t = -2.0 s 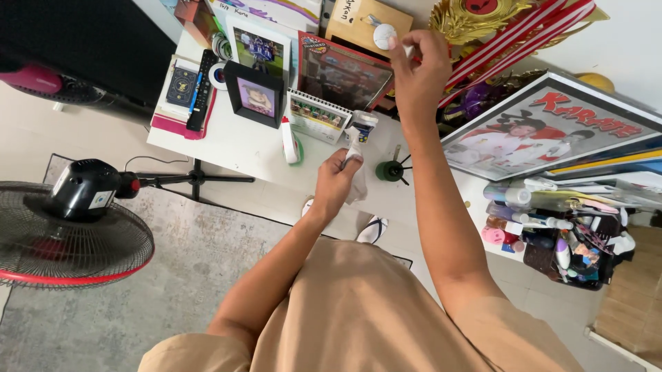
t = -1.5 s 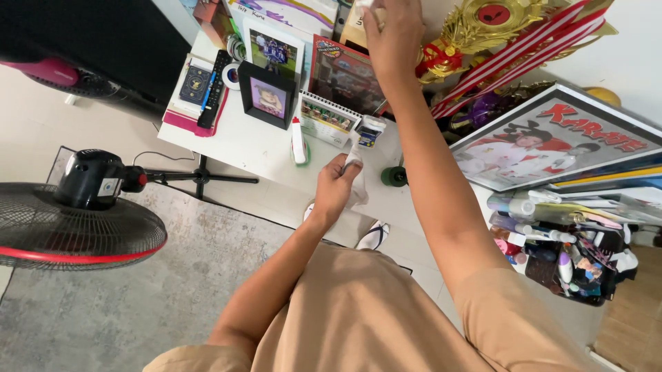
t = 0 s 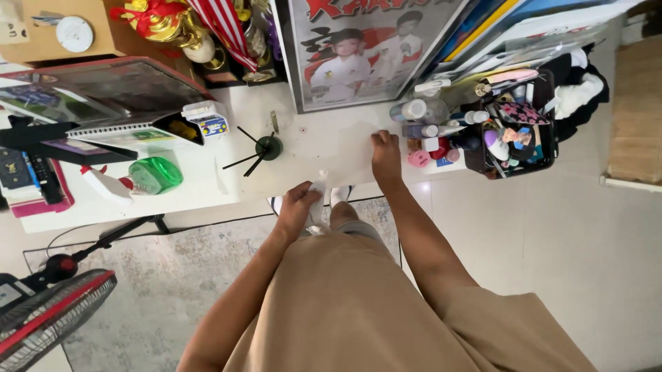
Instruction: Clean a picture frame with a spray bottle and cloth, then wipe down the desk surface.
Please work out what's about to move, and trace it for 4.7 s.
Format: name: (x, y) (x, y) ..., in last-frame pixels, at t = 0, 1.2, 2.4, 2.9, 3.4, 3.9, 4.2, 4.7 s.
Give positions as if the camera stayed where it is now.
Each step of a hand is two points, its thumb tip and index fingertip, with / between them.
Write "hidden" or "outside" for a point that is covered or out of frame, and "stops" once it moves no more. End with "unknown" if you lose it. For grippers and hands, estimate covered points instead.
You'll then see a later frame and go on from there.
white cloth: (316, 207) (245, 220) (216, 226) (272, 208) (332, 180) (327, 184) (323, 193) (306, 207)
left hand: (318, 194)/(319, 198) (240, 217)/(244, 220) (216, 222)/(221, 224) (274, 209)/(274, 214) (326, 168)/(326, 170) (323, 170)/(323, 172) (316, 178)/(317, 178) (299, 190)/(301, 189)
right hand: (378, 148)/(372, 138) (258, 196)/(256, 191) (212, 171)/(207, 164) (327, 181)/(323, 177) (398, 29)/(408, 8) outside outside (324, 36)/(319, 6)

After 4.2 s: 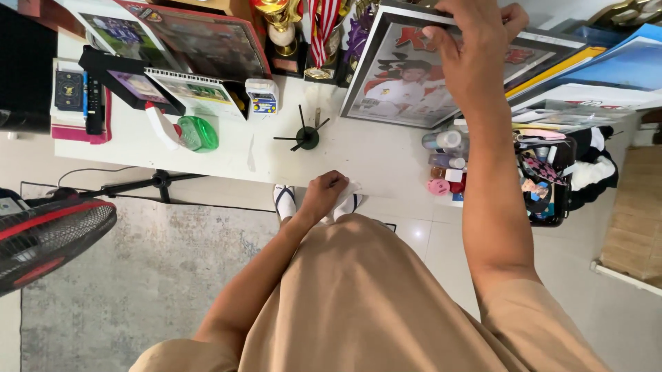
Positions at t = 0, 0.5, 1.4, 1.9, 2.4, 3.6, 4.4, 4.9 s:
framed karate picture: (434, 70) (432, 75) (310, 169) (234, 130) (218, 117) (158, 75) (143, 65) (147, 66)
white cloth: (346, 196) (327, 205) (241, 200) hidden hidden hidden (55, 98) (50, 94)
green spray bottle with white nozzle: (186, 132) (186, 132) (186, 132) (186, 132) (178, 132) (168, 147) (172, 155) (172, 155)
left hand: (344, 181)/(344, 182) (326, 187)/(326, 188) (231, 186)/(220, 185) (183, 156)/(158, 142) (174, 137)/(164, 128) (167, 156)/(144, 144) (57, 84)/(20, 48) (31, 61)/outside
right hand: (428, 34)/(441, 17) (418, 58)/(425, 34) (242, 175)/(242, 146) (112, 122)/(112, 96) (87, 100)/(86, 73) (38, 48)/(11, 15) (28, 47)/(37, 41) (65, 79)/(56, 60)

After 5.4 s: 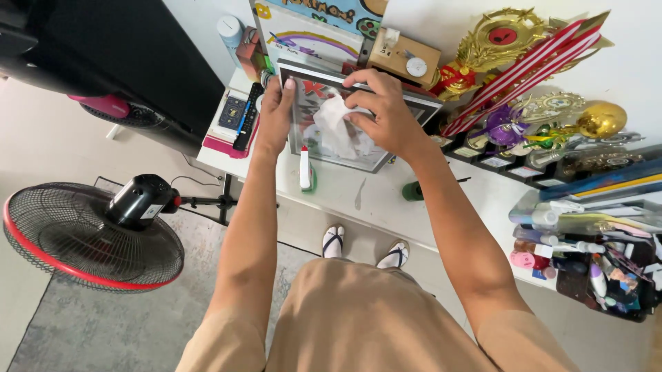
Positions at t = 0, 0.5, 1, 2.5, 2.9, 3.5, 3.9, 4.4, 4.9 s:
framed karate picture: (350, 119) (328, 106) (243, 136) (224, 323) (235, 314) (240, 316) (239, 319) (252, 322) (246, 332)
white cloth: (333, 126) (321, 124) (236, 191) (266, 293) (264, 280) (211, 287) (230, 334) (207, 345) (225, 274)
left hand: (290, 82)/(297, 81) (254, 76)/(269, 67) (143, 168)/(158, 162) (169, 364)/(180, 366) (160, 348)/(172, 336) (161, 349)/(176, 332) (159, 352)/(173, 336) (170, 354)/(182, 338) (165, 364)/(180, 348)
right hand: (348, 122)/(350, 112) (333, 123)/(335, 112) (267, 181)/(262, 177) (270, 261)/(259, 265) (266, 253)/(255, 258) (224, 301)/(210, 292) (245, 331)/(239, 333) (225, 338)/(208, 341) (235, 250)/(214, 263)

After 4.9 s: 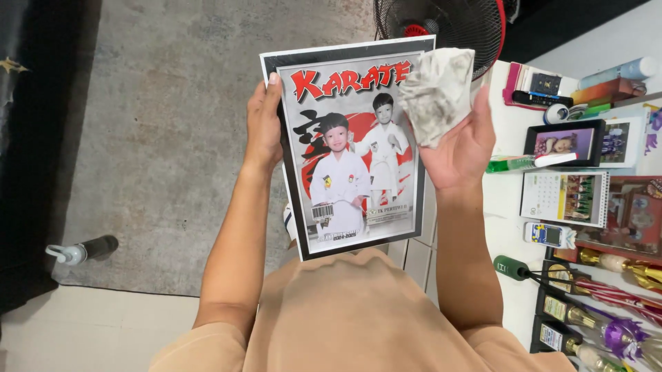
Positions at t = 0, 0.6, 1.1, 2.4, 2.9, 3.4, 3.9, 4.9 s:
framed karate picture: (354, 150) (354, 151) (363, 136) (395, 96) (372, 111) (379, 115) (360, 135) (356, 154)
white cloth: (437, 93) (463, 137) (495, 122) (368, 117) (452, 72) (475, 72) (436, 79) (479, 155)
left hand: (273, 76)/(292, 77) (279, 80)/(297, 81) (290, 101)/(300, 89) (337, 135)/(331, 126) (328, 130)/(318, 126) (328, 130)/(318, 127) (314, 129)/(304, 139) (266, 118)/(282, 108)
right hand: (490, 91)/(447, 66) (511, 123)/(483, 111) (518, 116)/(518, 93) (350, 149)/(348, 127) (438, 92)/(440, 75) (464, 80)/(465, 68) (432, 98)/(432, 80) (523, 165)/(510, 133)

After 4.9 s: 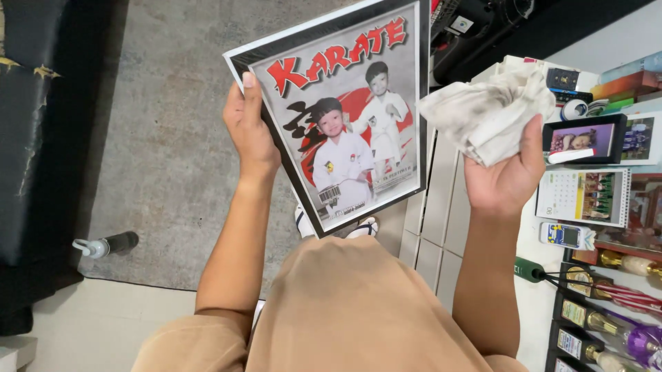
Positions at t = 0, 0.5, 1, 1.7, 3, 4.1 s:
framed karate picture: (346, 119) (368, 130) (377, 129) (377, 124) (370, 103) (378, 144)
white cloth: (488, 114) (545, 153) (489, 58) (391, 89) (448, 149) (327, 163)
left hand: (245, 78)/(265, 71) (248, 69)/(275, 56) (271, 49)/(298, 41) (267, 45)/(296, 39) (240, 29)/(266, 22) (289, 71)/(311, 67)
right hand: (541, 118)/(524, 85) (593, 165)/(564, 125) (471, 85)/(470, 73) (393, 125)/(395, 84) (468, 176)/(467, 149) (335, 181)/(321, 165)

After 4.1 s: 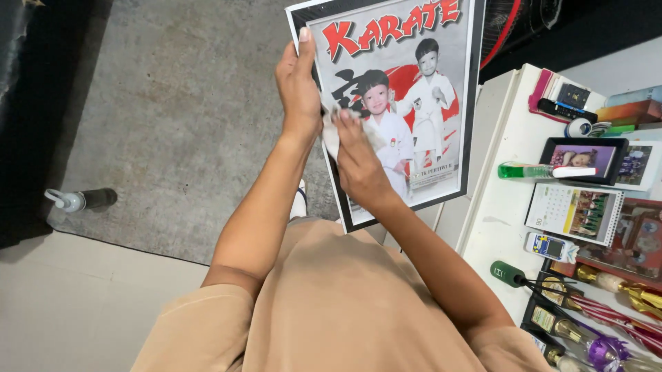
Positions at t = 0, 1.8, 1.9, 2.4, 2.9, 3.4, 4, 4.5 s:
framed karate picture: (391, 112) hidden outside hidden outside outside outside outside
white cloth: (339, 132) outside outside outside outside outside outside outside
right hand: (347, 152)/(334, 134) outside outside outside outside outside outside outside

